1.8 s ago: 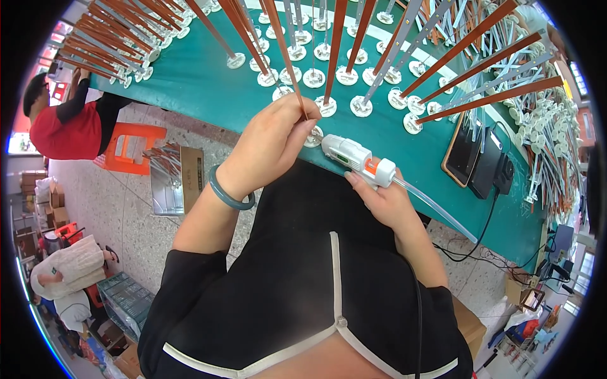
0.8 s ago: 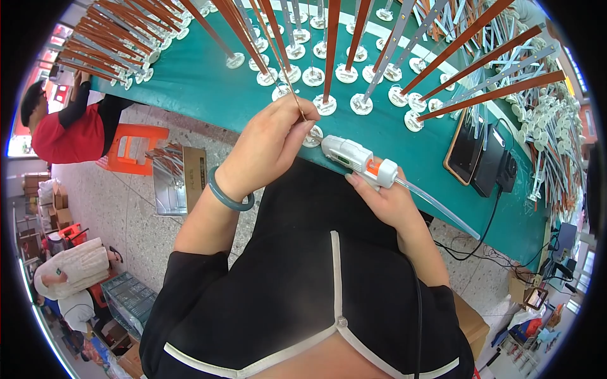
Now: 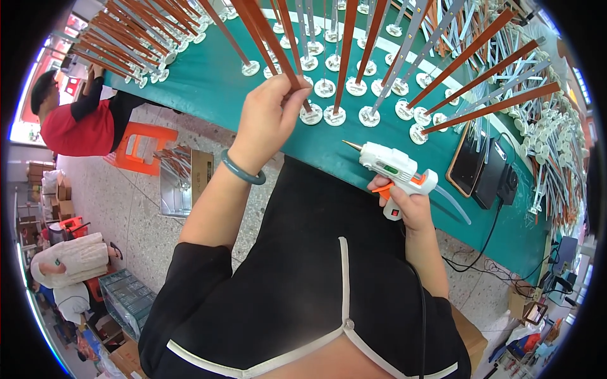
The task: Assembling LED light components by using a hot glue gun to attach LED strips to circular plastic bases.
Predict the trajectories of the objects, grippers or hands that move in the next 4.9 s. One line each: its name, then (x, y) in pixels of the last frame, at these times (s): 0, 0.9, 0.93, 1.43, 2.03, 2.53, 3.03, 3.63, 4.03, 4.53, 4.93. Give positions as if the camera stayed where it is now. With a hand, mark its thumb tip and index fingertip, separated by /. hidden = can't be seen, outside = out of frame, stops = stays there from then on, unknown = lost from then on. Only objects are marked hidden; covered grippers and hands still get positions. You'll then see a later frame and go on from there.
white hot glue gun: (393, 166) (395, 169) (395, 169) (395, 167) (403, 172) (401, 171) (400, 172) (373, 176) (370, 173) stops
LED strip on round white base: (279, 55) (313, 59) stops
LED strip on round white base: hidden hidden hidden hidden hidden (159, 35) (289, 74) (326, 80) (357, 78) (353, 80) (346, 78)
left hand: (305, 91)/(304, 87) (315, 87)/(311, 71) (314, 88)/(310, 70) (299, 100)/(293, 78) (188, 27)/(177, 29) (163, 38)/(163, 40) (315, 130)/(313, 120) (328, 128)/(321, 122) (333, 133)/(328, 126) (335, 130)/(330, 124) (334, 129)/(330, 121)
right hand: (388, 189)/(379, 177) (391, 191)/(380, 179) (391, 191)/(381, 179) (390, 194)/(380, 176) (398, 193)/(389, 181) (398, 192)/(387, 179) (394, 196)/(384, 179) (364, 193)/(367, 189) (362, 190)/(366, 187) stops

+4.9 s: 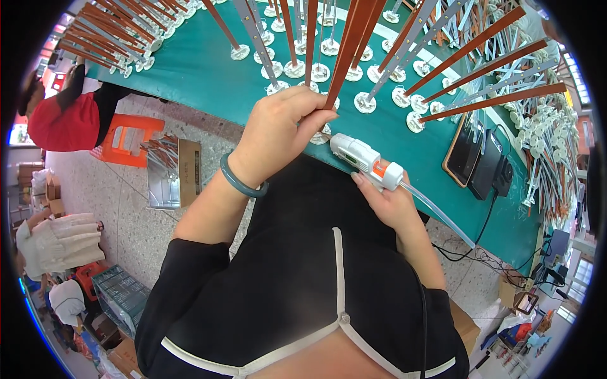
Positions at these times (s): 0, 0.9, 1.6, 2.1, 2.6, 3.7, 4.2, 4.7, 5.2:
white hot glue gun: (365, 160) (365, 162) (361, 164) (363, 164) (363, 162) (366, 162) (366, 164) (368, 163) (413, 174)
LED strip on round white base: (344, 63) (324, 60) (287, 48) (288, 48) (282, 49) (284, 52) (284, 55) (285, 57) (285, 60)
left hand: (330, 115)/(326, 107) (321, 121)/(325, 118) (317, 125)/(322, 121) (314, 122)/(319, 119) (312, 118)/(317, 116) (313, 108)/(314, 104) unknown
right hand: (356, 177)/(362, 173) (358, 180)/(359, 169) (355, 182)/(358, 174) (356, 183)/(358, 173) (357, 182)/(358, 174) (358, 181)/(360, 170) (358, 182)/(358, 171) (360, 181)/(360, 170) (407, 199)/(396, 146)

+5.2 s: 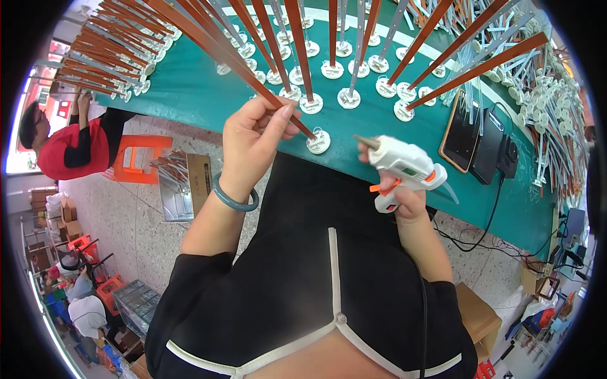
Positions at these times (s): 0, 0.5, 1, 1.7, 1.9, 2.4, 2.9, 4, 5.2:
white hot glue gun: (402, 164) (413, 162) (419, 157) (422, 154) (419, 152) (416, 152) (425, 153) (371, 158) (348, 146)
LED strip on round white base: (244, 72) (136, 102) (147, 28) (181, 13) (181, 13) (181, 13) (181, 13) hidden hidden
LED strip on round white base: hidden hidden hidden hidden hidden hidden (111, 73) (303, 51) (309, 53)
left hand: (288, 108)/(292, 103) (209, 116)/(213, 108) (179, 39)/(180, 41) (186, 53)/(182, 49) (227, 85)/(228, 75) (152, 198)/(154, 207) (128, 77)/(125, 81) (301, 111)/(294, 108) (303, 111)/(293, 110)
right hand: (397, 191)/(382, 137) (422, 186)/(386, 173) (417, 182)/(394, 168) (423, 178)/(400, 167) (417, 180)/(397, 166) (413, 174)/(396, 162) (416, 176)/(403, 164) (366, 179)/(358, 169) (342, 166)/(345, 162)

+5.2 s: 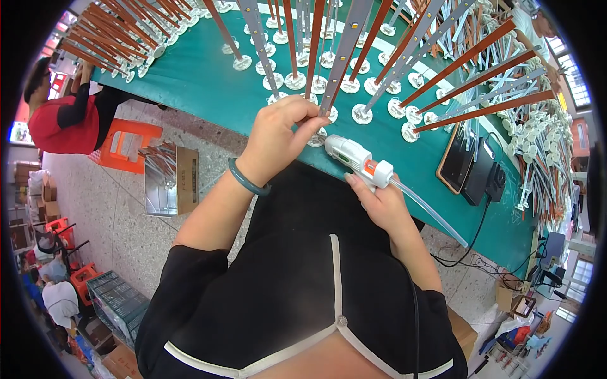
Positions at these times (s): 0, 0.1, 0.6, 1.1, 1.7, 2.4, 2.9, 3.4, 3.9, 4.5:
white hot glue gun: (358, 159) (358, 159) (360, 158) (375, 162) (365, 158) stops
LED strip on round white base: (339, 66) (339, 67) (333, 66) (303, 58) (292, 65) (311, 66) stops
right hand: (350, 177)/(352, 174) (350, 177)/(352, 174) (350, 177)/(353, 172) (371, 179)/(364, 173) (358, 177)/(357, 178) (354, 178)/(354, 173) stops

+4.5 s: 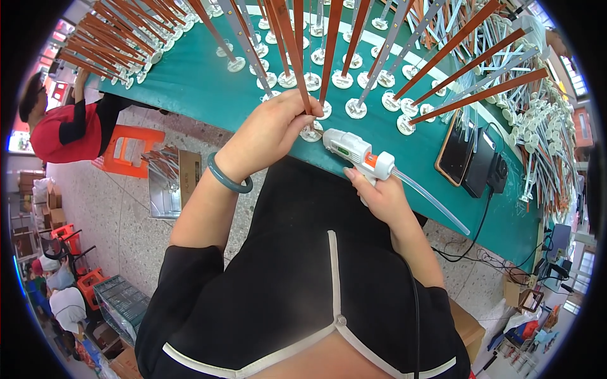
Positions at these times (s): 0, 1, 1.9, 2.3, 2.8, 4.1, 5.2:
white hot glue gun: (358, 153) (406, 152) (404, 162) (399, 183) (407, 181) (410, 169) (371, 174)
LED strip on round white base: (297, 64) (159, 53) (196, 33) stops
LED strip on round white base: hidden hidden hidden hidden hidden (112, 58) (331, 67)
left hand: (309, 117)/(317, 111) (177, 61)/(178, 61) (237, 92)/(226, 67) (298, 173)/(314, 148) (187, 227)/(184, 224) (126, 58)/(122, 64) (317, 126)/(311, 124)
right hand: (349, 173)/(352, 170) (406, 173)/(388, 167) (402, 187)/(384, 178) (399, 208)/(381, 200) (404, 202)/(388, 192) (409, 191)/(393, 186) (361, 193)/(361, 181)

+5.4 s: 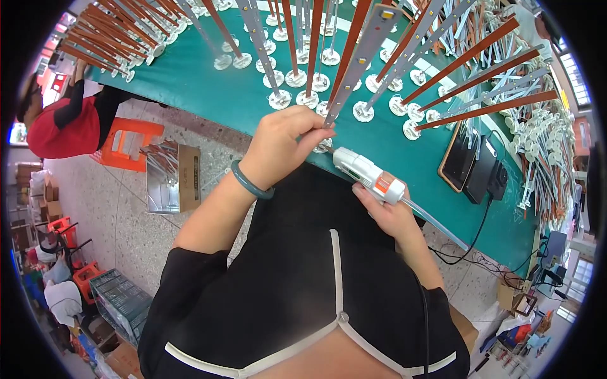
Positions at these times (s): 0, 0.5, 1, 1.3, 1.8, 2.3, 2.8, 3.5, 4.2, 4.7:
white hot glue gun: (368, 174) (361, 170) (362, 170) (363, 170) (370, 174) (368, 169) (364, 169) (365, 171) (363, 172) (414, 172)
LED strip on round white base: (355, 72) (369, 73) (349, 72) (341, 71) (319, 67) (299, 67) (303, 69) (304, 69) (301, 69) (276, 66)
right hand: (357, 193)/(362, 187) (351, 187)/(362, 186) (352, 187)/(361, 185) (353, 187)/(361, 186) (360, 189)/(364, 185) (360, 186)/(364, 183) (355, 186)/(361, 182) (356, 189)/(361, 184) (355, 190)/(360, 182) (421, 192)/(388, 164)

